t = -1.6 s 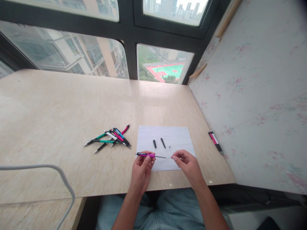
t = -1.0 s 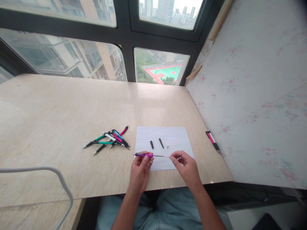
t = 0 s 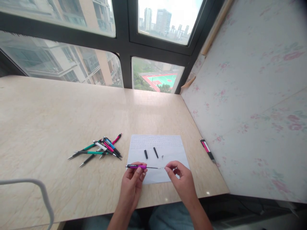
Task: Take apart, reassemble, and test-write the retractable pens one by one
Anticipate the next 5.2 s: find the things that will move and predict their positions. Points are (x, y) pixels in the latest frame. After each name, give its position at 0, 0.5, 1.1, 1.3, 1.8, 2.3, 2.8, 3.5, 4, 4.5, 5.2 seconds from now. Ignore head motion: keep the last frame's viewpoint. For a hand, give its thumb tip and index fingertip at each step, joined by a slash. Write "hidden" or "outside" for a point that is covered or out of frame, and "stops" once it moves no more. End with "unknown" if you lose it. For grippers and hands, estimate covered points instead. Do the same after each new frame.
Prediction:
small pen spring: (163, 168) (160, 168) (164, 168) (162, 168) (161, 170) (161, 171) (160, 173) (165, 171) (162, 171) (155, 171) hidden
right hand: (167, 168)/(166, 170) (163, 169)/(161, 171) (167, 170)/(164, 167) (164, 170)/(161, 171) (164, 171)/(161, 173) (164, 173)/(162, 175) (163, 175)/(160, 178) (170, 173)/(167, 173) (167, 173)/(164, 174) (160, 172)/(156, 173) (164, 157)/(160, 156)

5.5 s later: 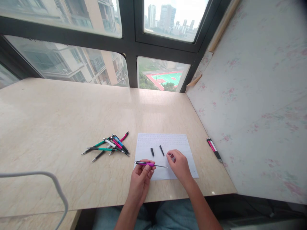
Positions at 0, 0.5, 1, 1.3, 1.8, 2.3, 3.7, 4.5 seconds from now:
thin black pen barrel tube: (162, 151) (162, 151) (162, 151) (162, 151) (162, 149) (178, 167) (161, 167) (164, 168)
right hand: (169, 155)/(167, 156) (170, 160)/(170, 162) (170, 153)/(168, 154) (169, 153)/(166, 150) (164, 150)/(163, 149) (179, 169)/(178, 168) (165, 169)/(162, 169) (164, 170)/(164, 168)

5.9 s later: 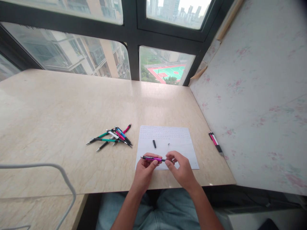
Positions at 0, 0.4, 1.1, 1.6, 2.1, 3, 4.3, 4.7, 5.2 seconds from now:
black rubber pen grip: (154, 144) (154, 144) (154, 144) (154, 144) (154, 144) (154, 144) (171, 157) (164, 156) (163, 156)
silver pen tip cone: (169, 144) (169, 144) (168, 144) (170, 158) (170, 158) (166, 145) (165, 145) (165, 145) (171, 152)
left hand: (157, 161)/(157, 158) (156, 160)/(156, 158) (151, 156)/(151, 153) stops
right hand: (167, 160)/(167, 161) (167, 160)/(167, 166) (170, 146)/(167, 144) (172, 157)/(170, 157) (173, 158)/(170, 158) (167, 147)/(165, 148) (173, 159)/(171, 158) (173, 148)/(169, 147) (172, 151)/(170, 151)

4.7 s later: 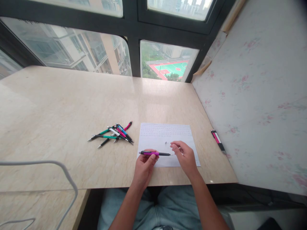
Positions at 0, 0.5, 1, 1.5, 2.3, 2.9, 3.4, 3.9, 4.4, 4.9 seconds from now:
purple retractable pen: (154, 153) (153, 153) (154, 153) (155, 154) (156, 155) (154, 154) (155, 154) (156, 155) (158, 156) (185, 146)
silver pen tip cone: (166, 143) (172, 150) (170, 152) hidden hidden hidden hidden hidden hidden hidden
left hand: (155, 155)/(154, 152) (154, 154)/(153, 151) (155, 155)/(153, 151) (156, 155)/(155, 152) (157, 156)/(156, 153) (154, 155)/(154, 152) (156, 156)/(156, 153) (157, 156)/(156, 153) (158, 157)/(159, 155) (159, 157)/(160, 156)
right hand: (173, 146)/(170, 145) (172, 149)/(171, 148) (172, 154)/(169, 154) (172, 154)/(171, 157) (172, 154)/(173, 161) (172, 156)/(170, 155) (172, 154)/(170, 156) (172, 154)/(171, 165) (171, 157)/(169, 164) (180, 151)/(180, 145)

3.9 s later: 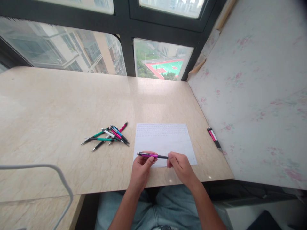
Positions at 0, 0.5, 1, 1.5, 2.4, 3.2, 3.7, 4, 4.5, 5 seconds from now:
purple retractable pen: (153, 156) (154, 156) (182, 146) (181, 133) (182, 133) (188, 138) (183, 137) stops
left hand: (154, 157)/(153, 154) (155, 158)/(155, 155) (155, 158)/(157, 157) (146, 154)/(148, 154) (145, 154)/(146, 154) (145, 154)/(147, 155) (145, 154)/(147, 153) stops
right hand: (169, 154)/(168, 166) (168, 157)/(166, 165) (177, 151)/(177, 145) (179, 137)/(190, 125) (179, 137)/(192, 126) (178, 134)/(181, 139) (174, 132)/(175, 138) stops

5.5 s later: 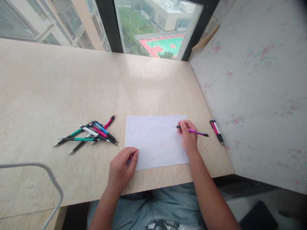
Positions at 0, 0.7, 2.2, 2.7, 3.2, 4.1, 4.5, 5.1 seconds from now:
purple retractable pen: (192, 131) (193, 146) (212, 136) (214, 133) (216, 131) (219, 138) stops
green retractable pen: (83, 139) (83, 139) (83, 139) (83, 139) (83, 139) (83, 139) (87, 142) (97, 151)
left hand: (136, 155)/(139, 154) (137, 157)/(138, 156) (136, 156)/(137, 155) (136, 156)/(137, 155) (136, 156)/(137, 155) (96, 151)/(98, 146) (81, 148)/(88, 139) (101, 159)/(101, 152)
right hand: (182, 122)/(179, 124) (185, 143)/(193, 128) (213, 141)/(212, 140) (217, 138)/(216, 136) (217, 137)/(218, 135) (179, 148)/(177, 147) (180, 148)/(178, 147) (182, 148)/(178, 146)

